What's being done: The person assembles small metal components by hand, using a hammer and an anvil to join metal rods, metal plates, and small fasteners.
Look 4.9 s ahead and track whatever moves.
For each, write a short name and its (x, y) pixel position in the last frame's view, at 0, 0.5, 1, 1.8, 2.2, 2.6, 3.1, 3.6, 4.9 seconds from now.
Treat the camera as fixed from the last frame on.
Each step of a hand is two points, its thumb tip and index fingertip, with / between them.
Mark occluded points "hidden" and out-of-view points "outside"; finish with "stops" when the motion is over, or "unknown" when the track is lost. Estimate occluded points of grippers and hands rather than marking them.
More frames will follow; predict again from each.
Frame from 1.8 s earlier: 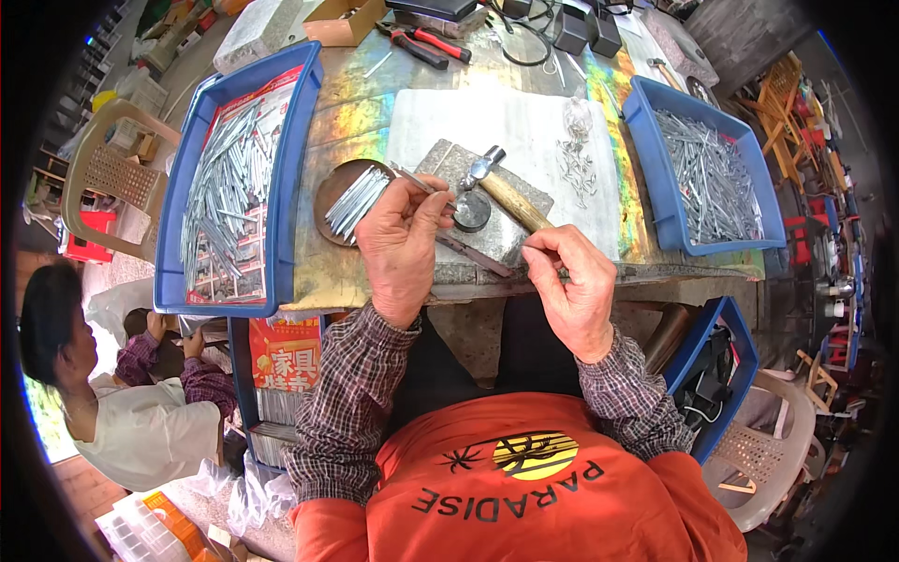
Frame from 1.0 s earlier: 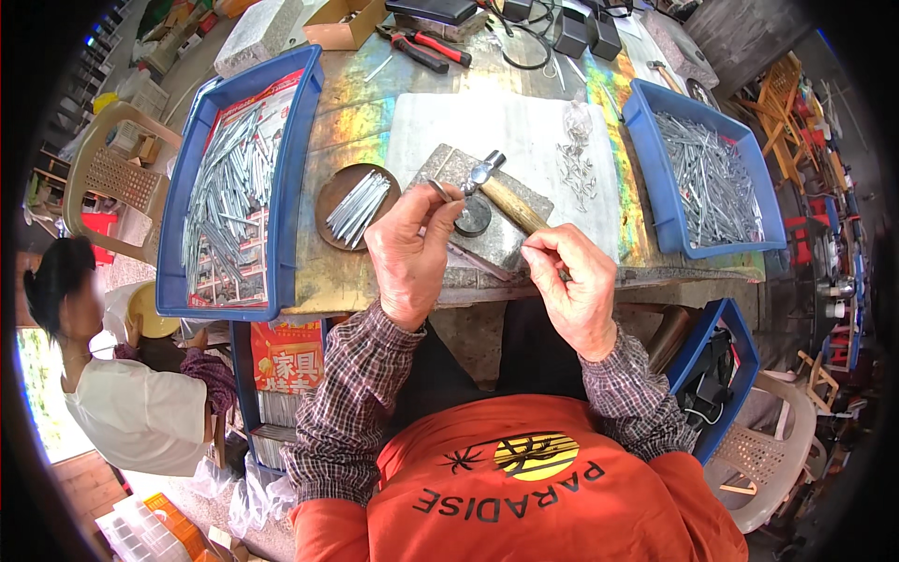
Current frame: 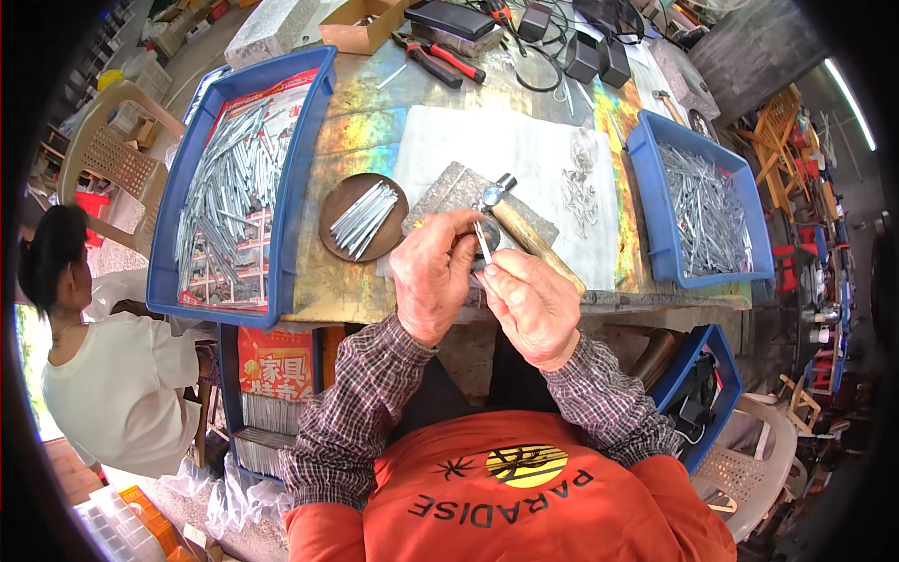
ball-peen hammer with wooden handle: (527, 235) (527, 235) (529, 235) (567, 248) (549, 255) (584, 264) (545, 244) (535, 226) (520, 235)
thin metal rod with hinged strip: (482, 240) (484, 235) (493, 241) (486, 238) (487, 242) (488, 239) (489, 238) (439, 239) (483, 295)
left hand: (467, 233)/(473, 213) (472, 231)/(470, 221) (479, 232)/(476, 222) (469, 228)/(467, 216) (475, 233)/(472, 224) (469, 230)/(468, 219) (471, 227)/(471, 217) (451, 228)/(443, 220) (451, 314)/(455, 301)
right hand: (488, 281)/(491, 268) (489, 274)/(493, 263) (555, 279)/(559, 243) (579, 288)/(593, 266) (570, 300)/(582, 277) (585, 311)/(603, 282) (568, 291)/(576, 267) (556, 259)/(566, 231) (476, 302)/(471, 298)

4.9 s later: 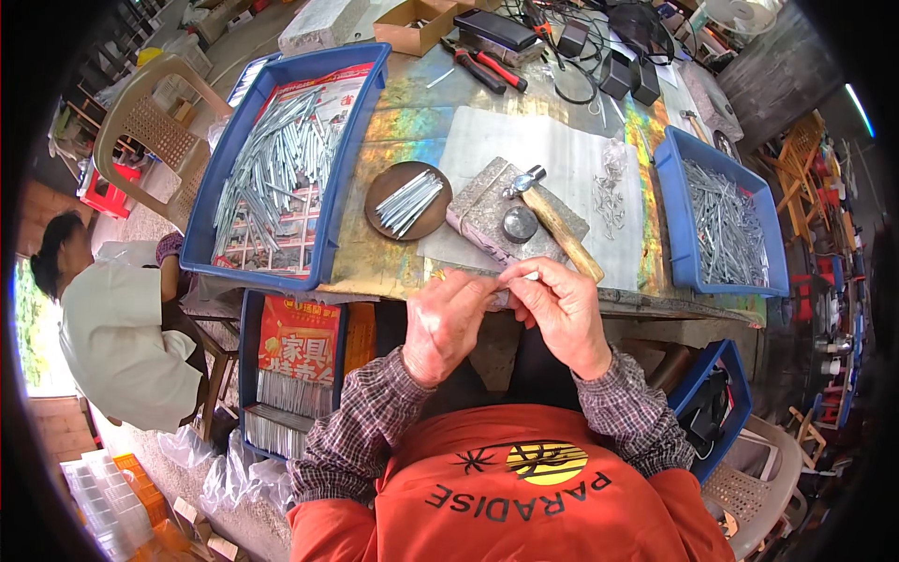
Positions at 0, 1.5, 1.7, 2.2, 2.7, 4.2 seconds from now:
thin metal rod with hinged strip: hidden hidden hidden hidden (330, 201) (469, 228)
left hand: (485, 296)/(491, 283) (250, 232)/(244, 228) (250, 232)/(239, 234) (224, 223)/(220, 220) (339, 212)/(339, 203) (482, 241)/(486, 234)
right hand: (511, 283)/(506, 280) (533, 301)/(531, 292) (531, 300)/(529, 292) (596, 270)/(599, 263) (619, 246)/(617, 237) (601, 264)/(598, 250)

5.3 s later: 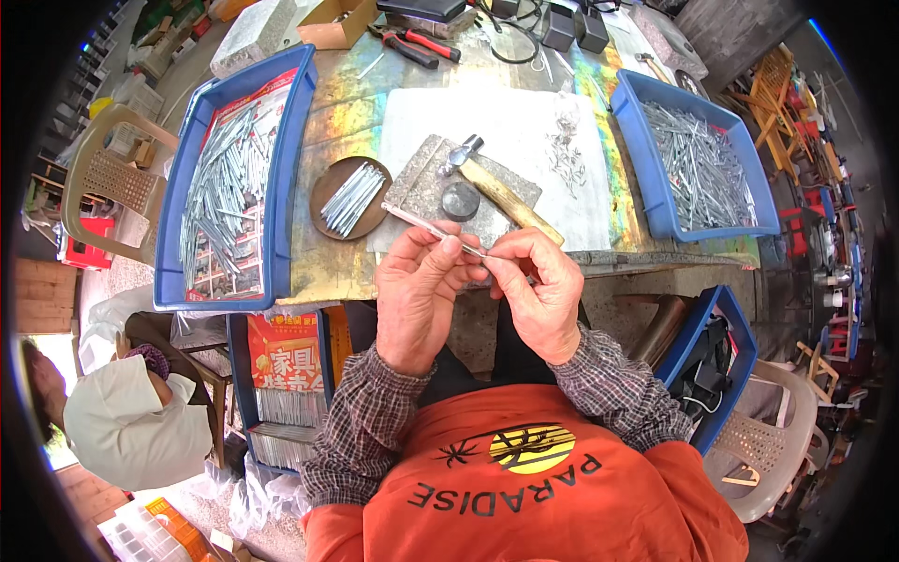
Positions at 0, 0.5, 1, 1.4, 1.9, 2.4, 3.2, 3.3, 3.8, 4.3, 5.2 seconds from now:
ball-peen hammer with wooden handle: (503, 197) (503, 197) (503, 197) (503, 197) (503, 197) (503, 197) (503, 197) (503, 197) (503, 197) (503, 197) (618, 224)
thin metal rod with hinged strip: (433, 230) (428, 233) (433, 232) (426, 236) (419, 229) (422, 176) (450, 189) (454, 181) (464, 207) (467, 212) (472, 212)
left hand: (448, 243)/(450, 228) (452, 245)/(451, 230) (456, 243)/(455, 235) (439, 244)/(441, 232) (438, 238)/(438, 226) (441, 190)/(440, 182) (449, 201)/(447, 186) (452, 202)/(448, 185) (450, 203)/(452, 183) (449, 200)/(449, 184) (455, 200)/(451, 191)
right hand: (490, 259)/(493, 257) (496, 253)/(498, 258) (493, 253)/(496, 257) (488, 260)/(489, 254) (482, 258)/(485, 251) (510, 248)/(513, 243) (487, 197)/(492, 171) (461, 193)/(458, 157) (467, 235)/(467, 221) (482, 254)/(482, 220) (592, 272)/(613, 236)

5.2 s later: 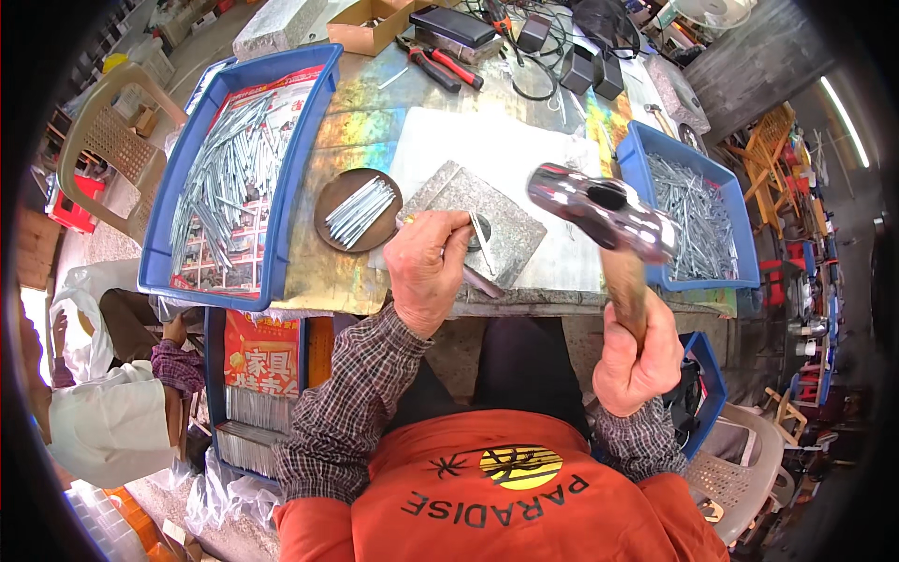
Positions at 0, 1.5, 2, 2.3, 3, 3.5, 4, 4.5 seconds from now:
ball-peen hammer with wooden handle: (624, 274) (517, 230) (508, 226) (513, 234) stops
thin metal rod with hinged strip: (482, 243) (410, 247) (437, 270) (468, 282) (463, 288) hidden hidden hidden
left hand: (466, 229)/(465, 220) (423, 233)/(420, 223) (436, 261)/(439, 249) (460, 294)/(460, 263) (428, 301)/(434, 286) (351, 229)/(354, 227) (250, 223)/(252, 219) (221, 250)/(210, 254)
right hand: (594, 314)/(618, 284) (533, 259)/(546, 231) (509, 277)/(526, 236) (465, 319)/(467, 295) (471, 287)/(466, 282) (481, 303)/(478, 293) (498, 303)/(492, 296) (489, 305)/(485, 298)

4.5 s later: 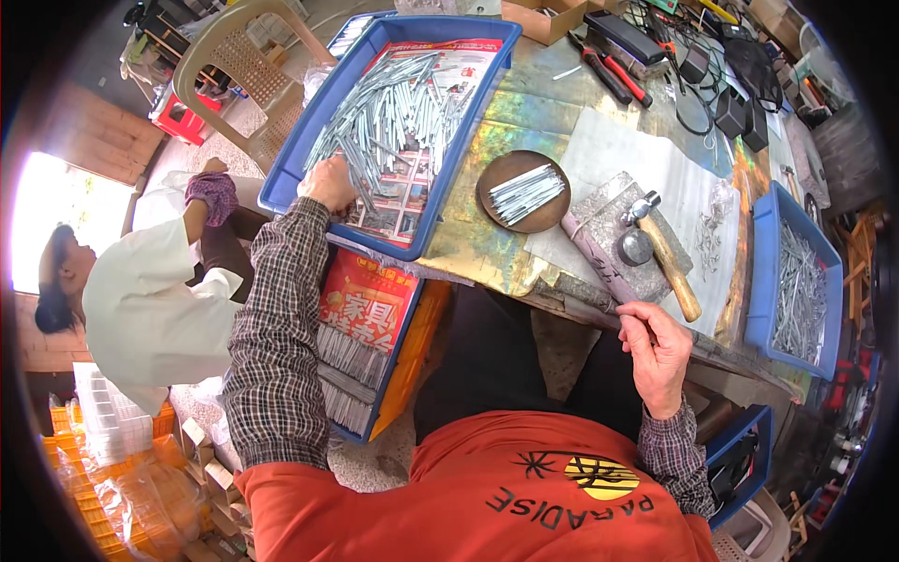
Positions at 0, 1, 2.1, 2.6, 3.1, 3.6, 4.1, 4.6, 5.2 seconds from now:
thin metal rod with hinged strip: hidden hidden (520, 194) (593, 231) (613, 257) (610, 261) (606, 261) (602, 255) (610, 205)
left hand: (355, 190)/(341, 190) (304, 172)/(301, 173) (522, 221)/(526, 211) (602, 251)/(605, 243) (615, 267)/(621, 255) (611, 274)/(616, 261) (616, 278)/(619, 265) (615, 270)/(618, 261) (622, 224)/(622, 215)
right hand: (624, 318)/(622, 310) (703, 288)/(704, 279) (706, 293)/(711, 290) (707, 290)/(709, 292) (656, 316)/(657, 305) (636, 313)/(648, 304) (638, 309)/(649, 305) (635, 301)/(642, 301) (660, 299)/(668, 296)

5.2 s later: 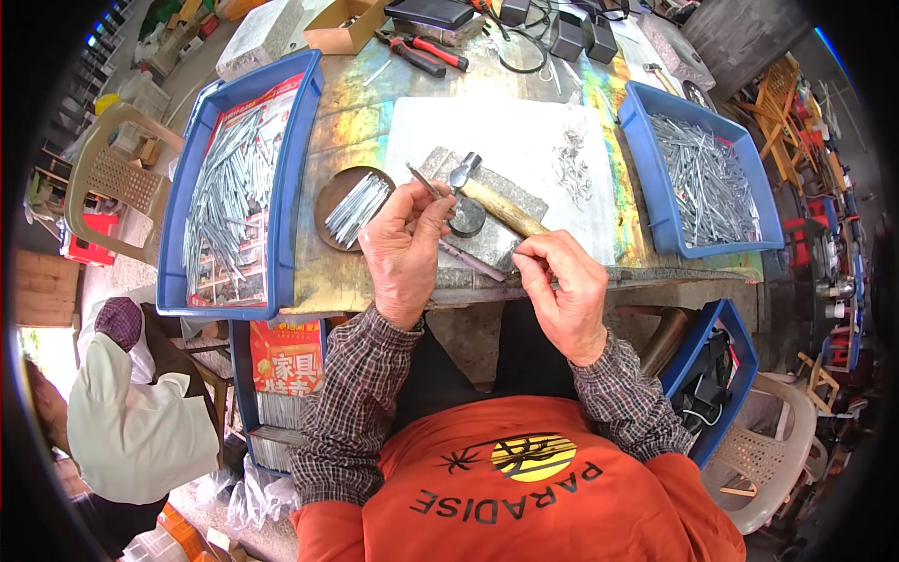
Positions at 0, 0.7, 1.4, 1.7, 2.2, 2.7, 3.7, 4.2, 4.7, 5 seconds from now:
ball-peen hammer with wooden handle: (503, 209) (503, 209) (503, 209) (500, 208) (555, 214) (533, 232) (553, 219) (513, 208) (508, 213) (508, 213)
thin metal rod with hinged strip: (430, 187) (474, 198) (474, 215) (474, 224) (478, 225) (480, 230) (438, 215) (412, 244) (466, 263) (470, 277)
left hand: (449, 200)/(446, 191) (463, 216)/(466, 193) (461, 212)/(463, 195) (457, 214)/(457, 199) (459, 213)/(459, 200) (460, 211)/(460, 198) (432, 201)/(434, 192) (409, 239)/(407, 225) (463, 281)/(459, 246) (450, 290)/(455, 266)
right hand: (520, 256)/(526, 250) (462, 212)/(463, 182) (479, 244)/(479, 236) (533, 252)/(535, 214) (566, 257)/(582, 236) (563, 275)/(574, 257) (571, 252)/(582, 234) (539, 242)/(546, 206) (466, 304)/(459, 274) (466, 280)/(465, 271)

